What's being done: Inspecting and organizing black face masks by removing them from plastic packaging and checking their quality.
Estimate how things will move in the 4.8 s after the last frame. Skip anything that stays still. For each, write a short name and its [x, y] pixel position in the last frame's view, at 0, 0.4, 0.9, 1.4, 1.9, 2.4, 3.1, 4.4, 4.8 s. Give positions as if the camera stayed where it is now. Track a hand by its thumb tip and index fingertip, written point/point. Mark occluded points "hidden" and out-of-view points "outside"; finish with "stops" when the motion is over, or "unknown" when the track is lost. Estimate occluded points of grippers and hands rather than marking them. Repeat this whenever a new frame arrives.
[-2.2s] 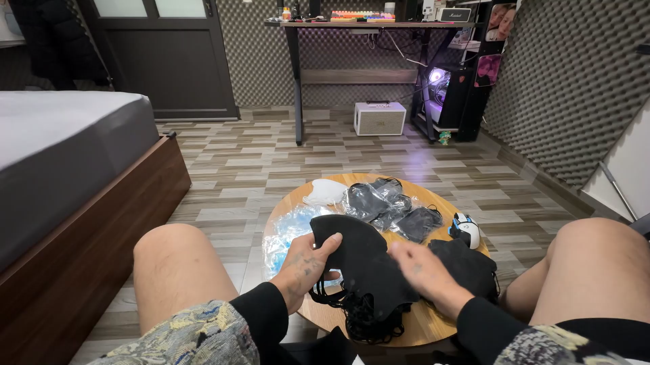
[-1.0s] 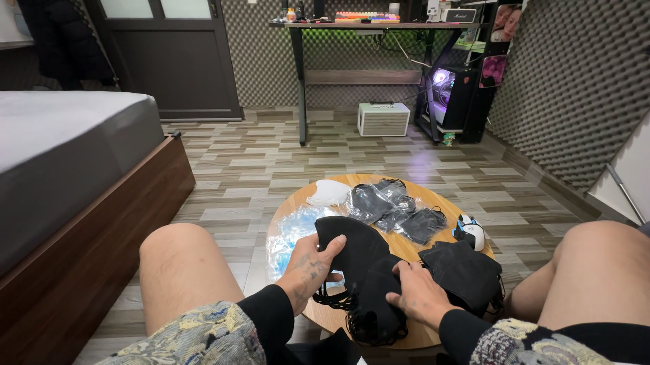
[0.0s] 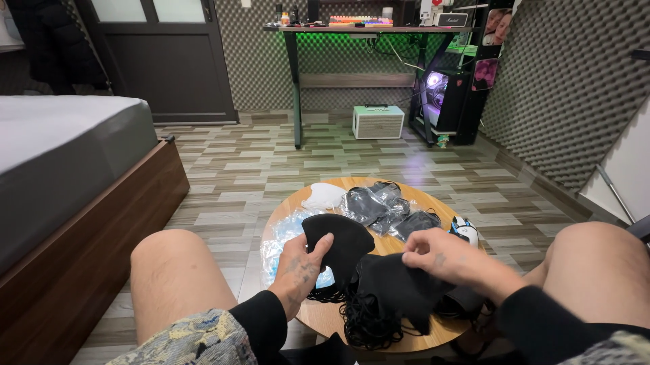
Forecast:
stack of black face masks: [341, 241] [343, 245] [354, 252] [362, 259] [366, 265] [366, 263] [344, 245] [346, 244] [334, 238]
black face mask: [400, 286] [372, 263] [368, 255] [370, 260] [370, 265] [369, 263] hidden hidden hidden
left hand: [329, 235]/[333, 240] [352, 238]/[361, 247] [331, 216]/[367, 241] [350, 225]/[363, 239] [340, 223]/[352, 225] [365, 254]/[368, 264] [336, 242]/[342, 247] [337, 242]/[342, 245] [329, 235]/[328, 242]
right hand: [403, 258]/[407, 265] [374, 238]/[376, 238] [372, 230]/[380, 235] [380, 226]/[372, 232] [384, 236]/[383, 257] [381, 226]/[372, 247] [371, 304]/[379, 281] [393, 272]/[395, 269] [392, 255]/[393, 250]

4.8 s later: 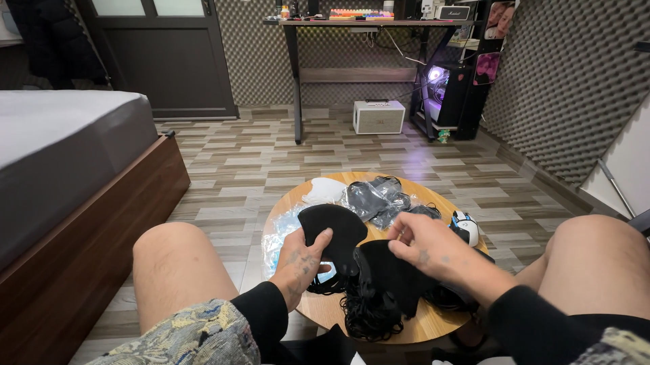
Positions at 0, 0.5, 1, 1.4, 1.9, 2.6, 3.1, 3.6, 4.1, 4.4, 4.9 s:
stack of black face masks: [335, 231] [346, 245] [362, 250] [370, 252] [370, 257] [358, 246] [349, 241] stops
black face mask: [391, 272] [368, 253] [370, 250] [372, 252] [372, 257] hidden hidden hidden hidden hidden hidden
left hand: [330, 228]/[329, 236] [361, 240]/[365, 252] [361, 234]/[372, 242] [347, 215]/[360, 220] [342, 217]/[355, 220] [347, 239]/[352, 242] [339, 235]/[343, 239] stops
right hand: [393, 248]/[393, 243] [368, 225]/[377, 227] [375, 220]/[381, 224] [381, 221]/[374, 230] [383, 227]/[381, 249] [401, 218]/[383, 235] [373, 295]/[379, 276] [382, 285]/[385, 271] [387, 298]/[393, 275] [387, 298]/[396, 268] [388, 297]/[403, 265]

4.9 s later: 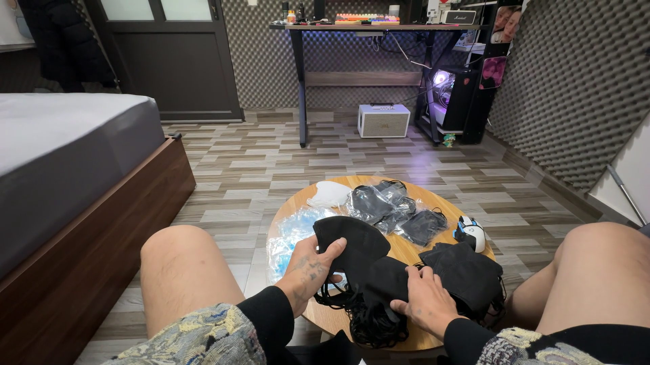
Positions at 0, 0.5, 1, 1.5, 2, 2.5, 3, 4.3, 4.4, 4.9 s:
stack of black face masks: [353, 243] [353, 243] [350, 240] [326, 235] [359, 253] [368, 254] [377, 259] [350, 240] stops
black face mask: [385, 282] [386, 292] [403, 290] [376, 259] [373, 253] [376, 255] [381, 259] hidden hidden hidden
left hand: [343, 239]/[348, 241] [342, 239]/[347, 241] [338, 236]/[342, 237] [344, 237]/[343, 250] [367, 243]/[372, 248] [358, 232]/[369, 239] [347, 218]/[359, 217] [343, 237]/[346, 243] stops
right hand: [393, 302]/[409, 269] [396, 284]/[409, 283] [410, 263]/[414, 266] [396, 226]/[392, 233] [387, 231]/[397, 238] [387, 226]/[386, 224] [394, 235]/[385, 248] [378, 300]/[385, 280] [377, 303]/[385, 284] [395, 299]/[401, 274]

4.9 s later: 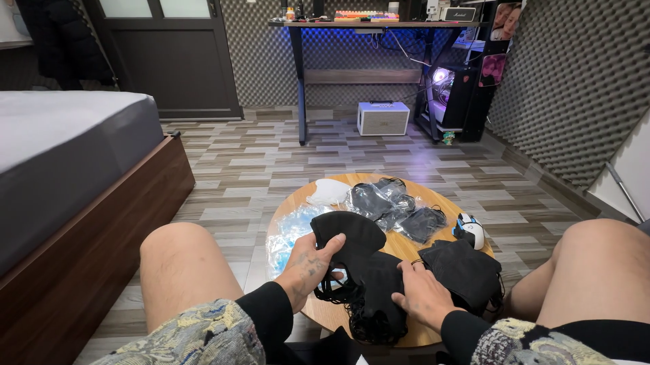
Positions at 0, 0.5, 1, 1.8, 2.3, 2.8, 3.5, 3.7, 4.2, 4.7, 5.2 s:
stack of black face masks: [350, 237] [350, 238] [345, 236] [357, 246] [369, 249] [377, 255] [377, 256] [383, 256] [372, 237] [388, 241] [434, 242]
black face mask: [382, 280] [388, 284] [402, 271] [371, 246] [374, 249] [380, 255] hidden hidden hidden hidden hidden
left hand: [342, 234]/[346, 240] [342, 234]/[346, 237] [336, 234]/[337, 233] [361, 230]/[369, 246] [357, 225]/[366, 250] [347, 211]/[356, 209] [344, 205]/[353, 205] [378, 241]/[377, 239] [363, 233]/[362, 231] [377, 240]/[379, 244] [314, 249]/[293, 247]
right hand: [394, 296]/[400, 271] [399, 275]/[404, 273] [410, 240]/[412, 250] [387, 222]/[393, 229] [387, 215]/[380, 219] [393, 226]/[391, 244] [392, 227]/[390, 245] [393, 222]/[383, 230] [399, 228]/[384, 237] [400, 228]/[392, 241] [445, 234]/[439, 249]

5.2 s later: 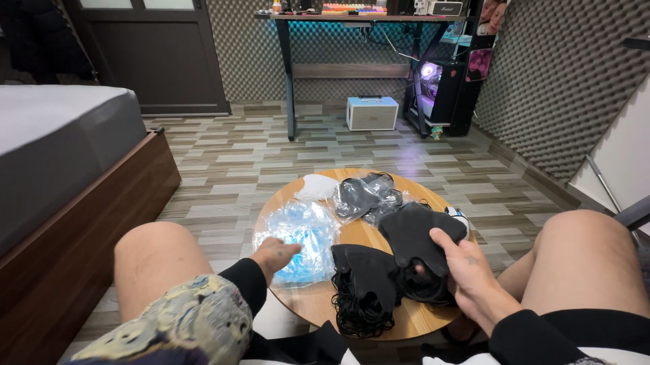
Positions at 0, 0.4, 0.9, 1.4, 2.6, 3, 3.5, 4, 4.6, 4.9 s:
stack of black face masks: [419, 235] [409, 244] [405, 247] [405, 249] [395, 232] [404, 186] [397, 199] [378, 207] [384, 218] [380, 209]
clear plastic bag: [299, 241] [299, 241] [289, 243] [321, 211] [331, 206] [344, 217] [343, 225] [355, 218] [372, 218] [372, 206]
left hand: [301, 246]/[280, 244] [287, 263]/[266, 265] [289, 260]/[274, 256] [308, 206]/[301, 204] [325, 192]/[321, 189] [341, 207]/[340, 197] [366, 211]/[365, 196] [360, 195]/[362, 187] [341, 159]/[313, 149] [360, 192]/[358, 190]
right hand: [431, 228]/[425, 242] [420, 233]/[418, 247] [416, 235]/[408, 246] [422, 234]/[407, 235] [392, 212]/[392, 218] [410, 168]/[407, 166] [390, 187]/[383, 186] [398, 205]/[389, 208] [404, 211]/[398, 219] [405, 205]/[397, 214]

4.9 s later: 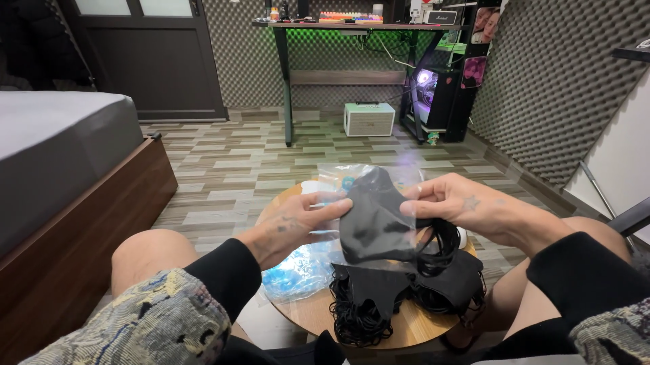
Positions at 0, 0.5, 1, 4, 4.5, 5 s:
stack of black face masks: [376, 218] [365, 212] [357, 198] hidden hidden hidden
clear plastic bag: [368, 216] [367, 206] [353, 192] hidden hidden hidden
left hand: [356, 202]/[354, 199] [367, 196]/[355, 200] [346, 184]/[347, 188] [274, 232]/[275, 225] [275, 235]/[276, 229] [279, 236]/[280, 230]
right hand: [401, 215]/[393, 223] [393, 205]/[386, 209] [407, 239]/[384, 246] unknown

